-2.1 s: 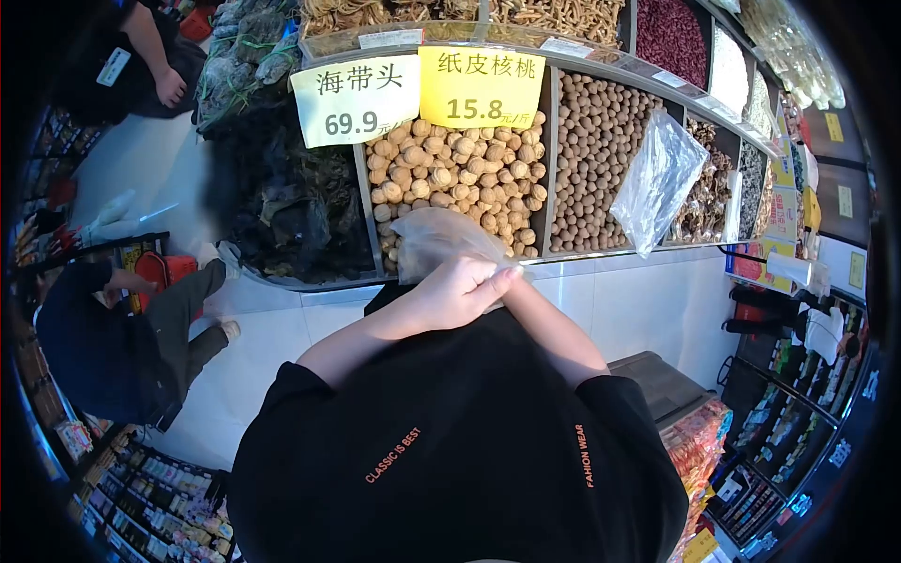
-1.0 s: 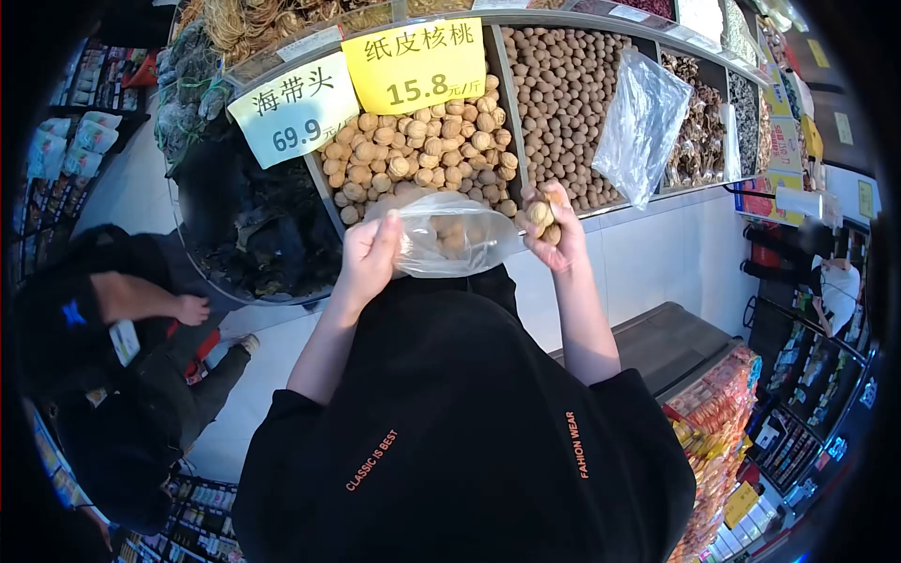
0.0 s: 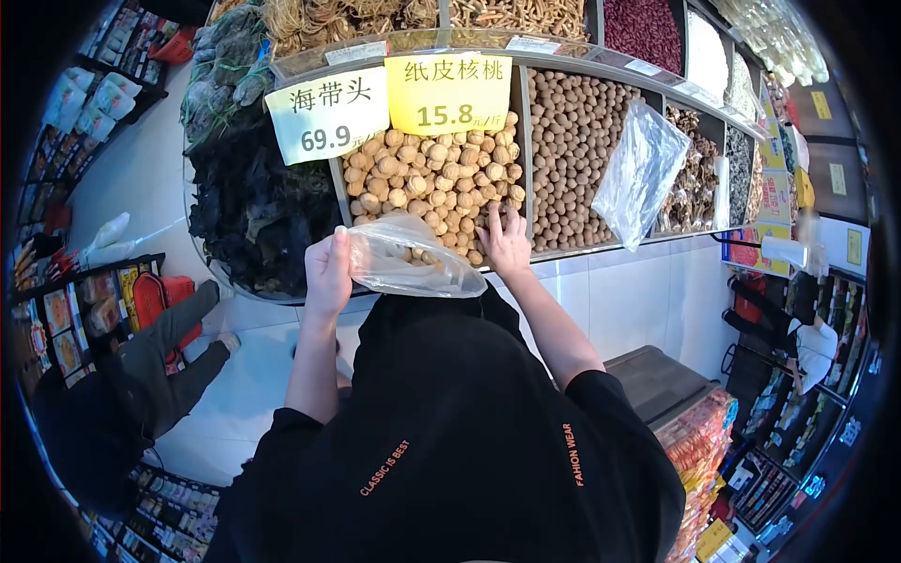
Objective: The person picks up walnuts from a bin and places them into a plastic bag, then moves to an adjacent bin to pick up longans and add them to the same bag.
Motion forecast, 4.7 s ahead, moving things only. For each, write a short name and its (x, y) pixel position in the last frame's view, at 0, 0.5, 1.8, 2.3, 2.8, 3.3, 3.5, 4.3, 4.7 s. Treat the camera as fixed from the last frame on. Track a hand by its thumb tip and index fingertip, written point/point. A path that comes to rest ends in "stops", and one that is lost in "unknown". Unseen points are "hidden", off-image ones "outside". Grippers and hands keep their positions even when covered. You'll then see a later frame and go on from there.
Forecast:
clear plastic bag: (411, 258) (443, 269) (459, 263) (471, 248) (475, 227) (486, 230) (491, 235) (501, 261) (488, 265)
handful of walnuts: (418, 255) (441, 266) hidden hidden (424, 202) (437, 213) (438, 220) (457, 259) (464, 263)
left hand: (337, 230)/(354, 266) (369, 250)/(388, 290) (599, 290)/(572, 295) (598, 292)/(575, 297) (590, 267)/(564, 277) (405, 182)/(401, 185) (415, 185)/(415, 190) (436, 228)/(434, 234) (417, 234)/(416, 237)
right hand: (478, 229)/(492, 204) (489, 231)/(500, 208) (451, 234)/(426, 249) (439, 240)/(422, 234) (440, 174)/(413, 184) (436, 185)/(416, 192) (438, 193)/(418, 199) (442, 269)/(435, 250) (439, 278)/(425, 259)

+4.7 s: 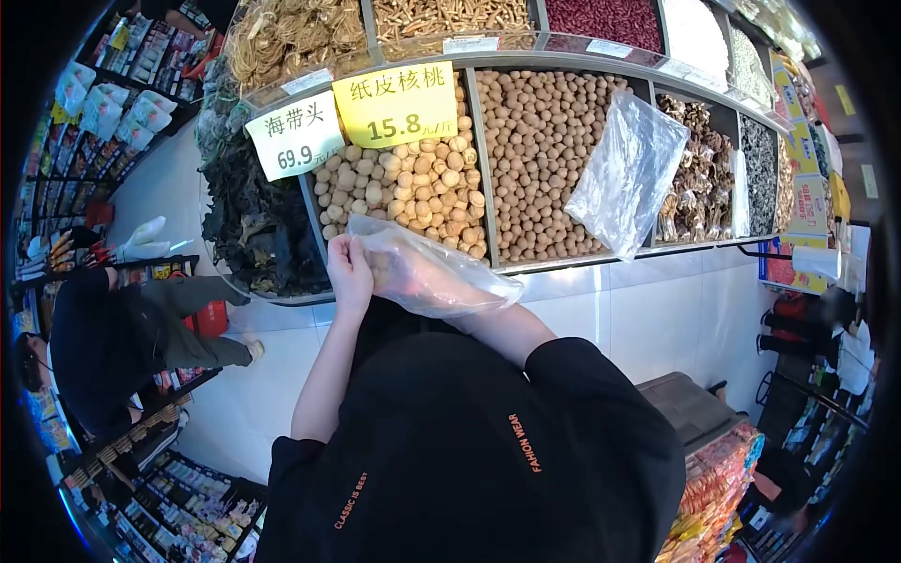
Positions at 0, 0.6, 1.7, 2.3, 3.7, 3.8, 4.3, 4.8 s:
clear plastic bag: (429, 270) (381, 250) (301, 238) (292, 236) (448, 229) (466, 228) (524, 261) (548, 225)
handful of walnuts: (390, 266) (386, 260) (450, 238) (424, 239) hidden hidden hidden hidden
left hand: (355, 239)/(357, 243) (287, 231)/(291, 233) (216, 245)/(222, 242) (212, 242)/(220, 239) (343, 252)/(333, 260) (350, 251)/(347, 258) (443, 274)/(436, 276) (450, 239)/(437, 222)
right hand: (364, 279)/(351, 261) (387, 244)/(370, 241) (461, 219)/(453, 213) (406, 247)/(425, 234) (519, 237)/(518, 213) (540, 226)/(536, 205) (589, 226)/(569, 231) (631, 228)/(625, 226)

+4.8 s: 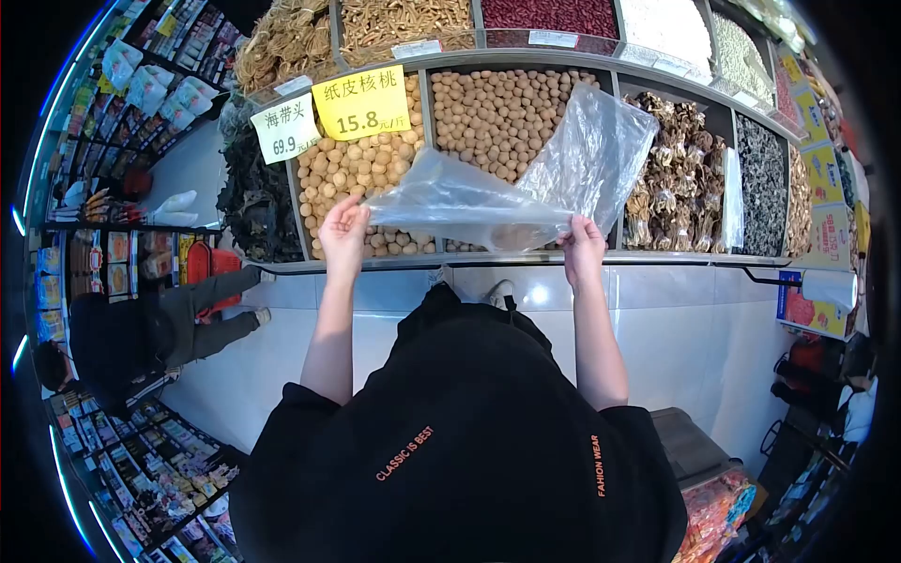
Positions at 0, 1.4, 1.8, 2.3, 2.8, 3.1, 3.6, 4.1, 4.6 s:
clear plastic bag: (467, 205) (348, 166) (318, 176) (329, 196) (311, 211) (337, 212) (366, 157) (373, 159) (368, 167)
clear plastic bag: (591, 158) (591, 158) (591, 158) (591, 158) (591, 158) (591, 158) (585, 162) (580, 172) (585, 154)
left hand: (367, 210)/(360, 196) (345, 184)/(352, 173) (309, 200)/(315, 193) (308, 194)/(325, 190) (294, 190)/(306, 186) (314, 205)/(307, 206) (354, 198)/(339, 182) (373, 179)/(352, 161) (486, 130)/(459, 110)
right hand: (575, 218)/(570, 217) (390, 116)/(373, 131) (374, 99)/(367, 117) (350, 175)/(354, 170) (348, 197)/(337, 201) (361, 202)/(357, 194) (578, 127)/(584, 108) (640, 119)/(640, 119) (656, 141)/(656, 140)

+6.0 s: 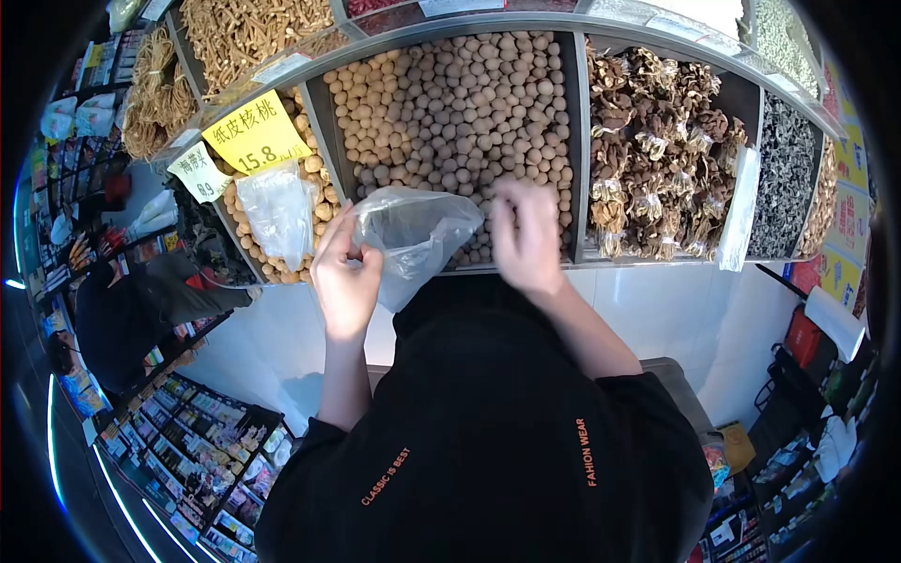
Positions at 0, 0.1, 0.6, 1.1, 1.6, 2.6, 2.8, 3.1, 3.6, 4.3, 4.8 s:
clear plastic bag: (408, 239) (408, 238) (421, 235) (421, 235) (415, 237) (413, 250) (413, 248) (414, 251) (425, 233) (430, 231) (408, 239)
handful of dried longans: hidden hidden hidden hidden hidden hidden hidden hidden (525, 205) (534, 211) (438, 232)
left hand: (366, 248)/(355, 212) (368, 249)/(356, 206) (399, 232)/(397, 190) (409, 242)/(412, 192) (401, 249)/(404, 199) (397, 276)/(404, 225) (396, 273)/(402, 223) (404, 279)/(423, 231) (425, 254)/(432, 208) (490, 254)/(495, 189) (453, 284)/(463, 226)
right hand: (494, 214)/(499, 189) (512, 197)/(534, 158) (498, 169)/(530, 143) (515, 186)/(548, 157) (533, 216)/(548, 203) (489, 207)/(523, 176) (492, 203)/(518, 179) (502, 199)/(520, 178) (520, 190)/(528, 179) (546, 192)/(512, 185) (419, 213)/(415, 212)

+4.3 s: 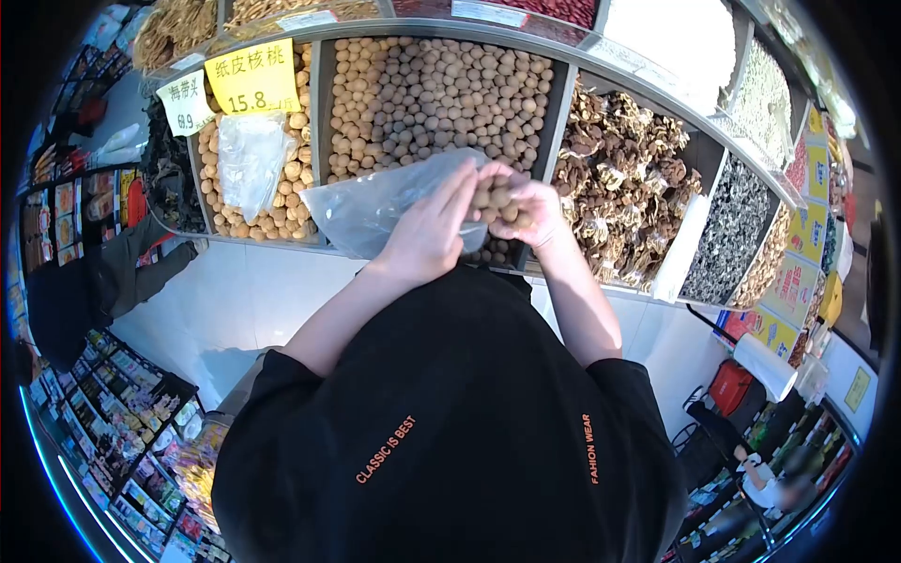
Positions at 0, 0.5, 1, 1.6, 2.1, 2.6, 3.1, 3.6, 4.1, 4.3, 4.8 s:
clear plastic bag: (394, 205) (345, 216) (337, 207) (351, 200) (350, 208) (349, 205) (354, 206) (336, 219) (337, 215) stops
handful of dried longans: (498, 201) (400, 209) (383, 202) (363, 193) (359, 198) hidden hidden hidden hidden hidden hidden
handful of dried longans: hidden hidden hidden hidden hidden (456, 164) (463, 172) (394, 209) (382, 204) hidden hidden
left hand: (451, 230)/(471, 171) (409, 254)/(434, 198) (345, 226)/(346, 169) (330, 205)/(328, 159) (334, 221)/(331, 172) (343, 221)/(343, 171) (358, 213)/(351, 170) (363, 228)/(365, 181) (349, 226)/(346, 175) (344, 222)/(339, 175) (337, 223)/(331, 177)
right hand: (513, 186)/(484, 175) (388, 187)/(382, 187) (360, 207)/(366, 200) (423, 200)/(437, 159) (426, 184)/(431, 153) (446, 171)/(449, 152) (463, 152)/(469, 143) (374, 198)/(378, 197) (364, 211)/(369, 197) (374, 208)/(374, 192) (451, 182)/(480, 146)

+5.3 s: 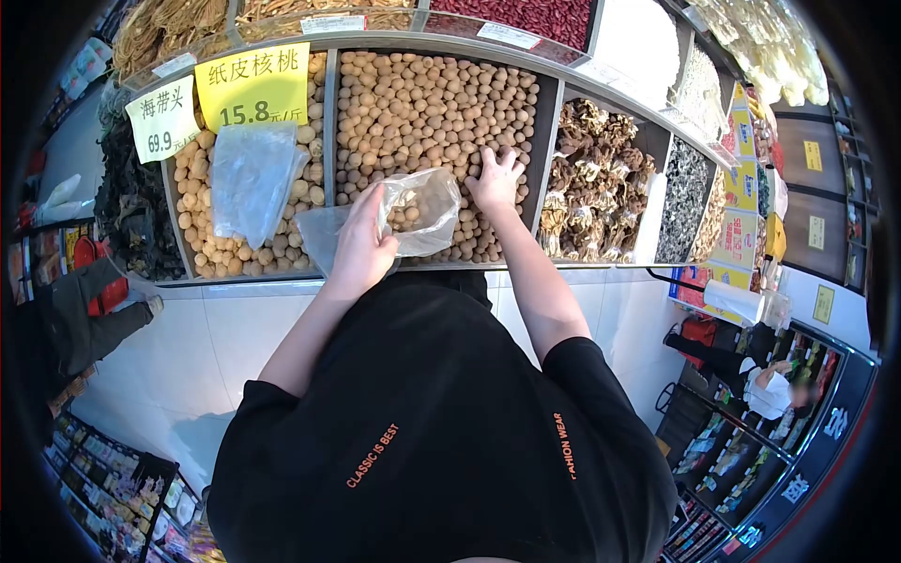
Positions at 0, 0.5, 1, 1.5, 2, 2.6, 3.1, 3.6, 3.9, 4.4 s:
clear plastic bag: (386, 221) (391, 220) (395, 221) (387, 221) (366, 232) (372, 226) (381, 238) (384, 238) (385, 232) (376, 229)
handful of dried longans: hidden hidden (497, 165) (496, 183) (413, 221) (395, 221) hidden hidden hidden hidden
left hand: (382, 234)/(378, 183) (394, 232)/(389, 182) (413, 226)/(396, 182) (408, 229)/(397, 177) (391, 243)/(380, 186) (386, 241)/(355, 195) (389, 257)/(348, 217) (392, 257)/(353, 217) (388, 251)/(354, 207) (380, 239)/(351, 195)
right hand: (472, 183)/(485, 151) (480, 182)/(485, 160) (487, 170)/(490, 159) (503, 164)/(492, 158) (395, 201)/(391, 200) (403, 218)/(397, 201) (427, 183)/(423, 146) (415, 182)/(413, 150) (424, 171)/(419, 151) (429, 170)/(424, 154)

